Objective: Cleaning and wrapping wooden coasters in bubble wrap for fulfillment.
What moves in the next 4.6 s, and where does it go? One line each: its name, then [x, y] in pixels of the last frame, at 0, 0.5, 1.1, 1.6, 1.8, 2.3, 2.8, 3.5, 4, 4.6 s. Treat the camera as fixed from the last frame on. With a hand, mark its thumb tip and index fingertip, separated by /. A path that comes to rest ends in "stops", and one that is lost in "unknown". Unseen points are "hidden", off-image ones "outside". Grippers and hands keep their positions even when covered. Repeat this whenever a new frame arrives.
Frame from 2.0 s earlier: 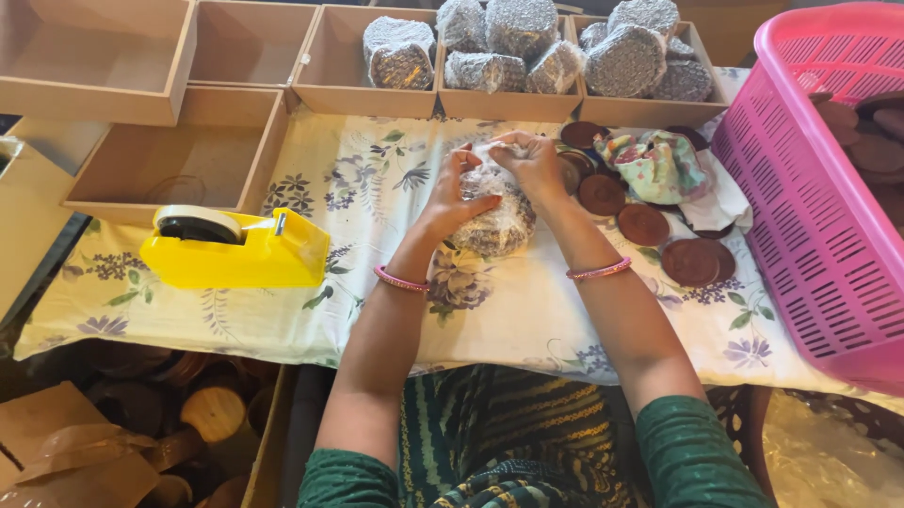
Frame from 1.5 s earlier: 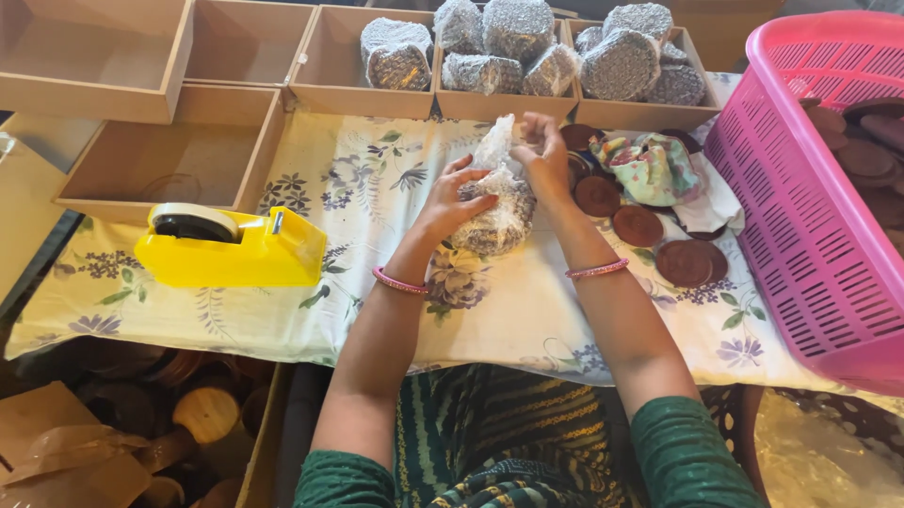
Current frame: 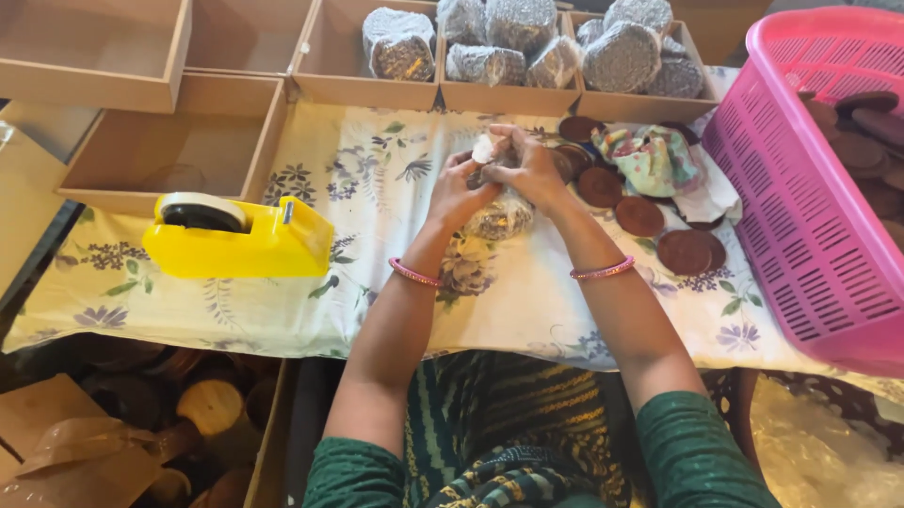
left hand: [499, 186]/[490, 159] [496, 181]/[459, 134] [496, 184]/[469, 144] [494, 180]/[485, 152] [492, 179]/[474, 140] [487, 178]/[470, 130] [484, 175]/[477, 134] [482, 175]/[482, 155] [480, 176]/[476, 150] [515, 220]/[498, 151]
right hand: [487, 170]/[491, 132] [496, 163]/[497, 158] [494, 173]/[500, 173] [502, 160]/[501, 152] [518, 156]/[517, 118] [507, 168]/[496, 122] [488, 174]/[489, 165] [495, 179]/[495, 174] [496, 196]/[493, 177] [502, 176]/[502, 171]

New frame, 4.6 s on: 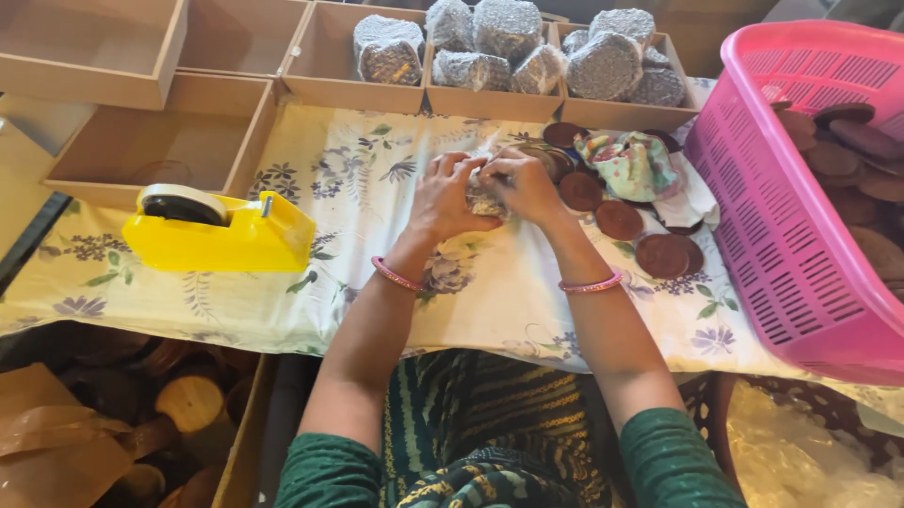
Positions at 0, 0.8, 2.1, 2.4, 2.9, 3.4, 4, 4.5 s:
left hand: [497, 226]/[481, 158] [491, 196]/[486, 169] [477, 204]/[475, 192] [481, 195]/[459, 133] [476, 176]/[474, 164] [482, 180]/[475, 158] [484, 177]/[472, 166] [479, 179]/[470, 169]
right hand: [484, 183]/[484, 178] [500, 183]/[502, 176] [487, 202]/[480, 186] [491, 186]/[498, 167] [487, 181]/[493, 153] [492, 182]/[500, 173] [500, 175]/[494, 165] [476, 170]/[481, 163]

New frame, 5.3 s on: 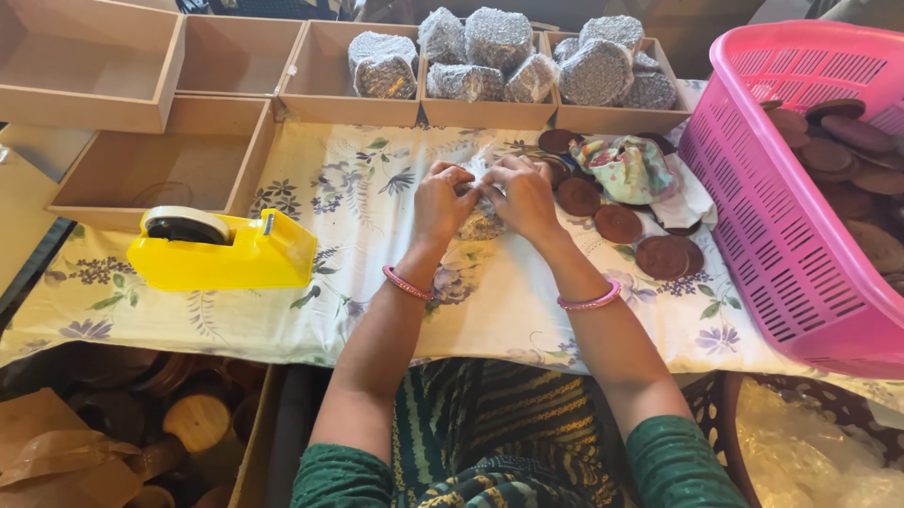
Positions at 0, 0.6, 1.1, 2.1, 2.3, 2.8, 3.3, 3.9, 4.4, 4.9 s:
bubble-wrapped stack of coasters: [479, 206] [483, 206] [479, 204] [511, 196] [511, 196] [513, 197] [512, 196] [512, 195] [501, 204] [520, 203]
strip of clear tape: hidden hidden hidden hidden hidden [287, 214] [297, 204] [339, 229] [527, 193] [551, 203]
left hand: [479, 188]/[471, 177] [491, 235]/[476, 182] [490, 231]/[479, 200] [521, 228]/[511, 202] [521, 227]/[510, 200] [522, 231]/[512, 204] [519, 228]/[509, 202] [523, 229]/[512, 203] [517, 234]/[507, 208] [532, 235]/[527, 207]
right hand: [483, 190]/[486, 185] [489, 201]/[488, 193] [498, 210]/[490, 207] [280, 212]/[290, 219] [288, 224]/[294, 227] [294, 217]/[296, 217] [324, 189]/[321, 202] [351, 233]/[349, 233] [543, 170]/[536, 176] [559, 199]/[557, 189]

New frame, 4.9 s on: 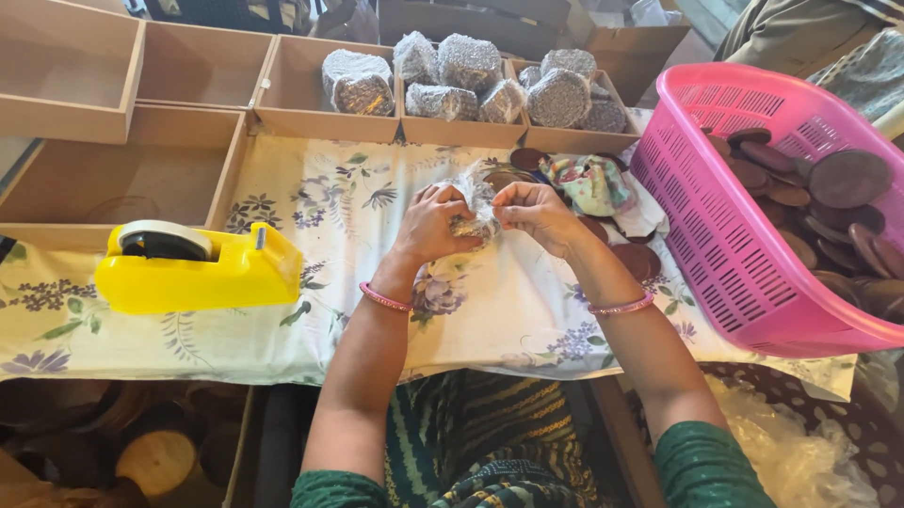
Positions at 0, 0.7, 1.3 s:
right hand: [500, 211]/[498, 202] [518, 188]/[512, 193] [504, 197]/[499, 198]

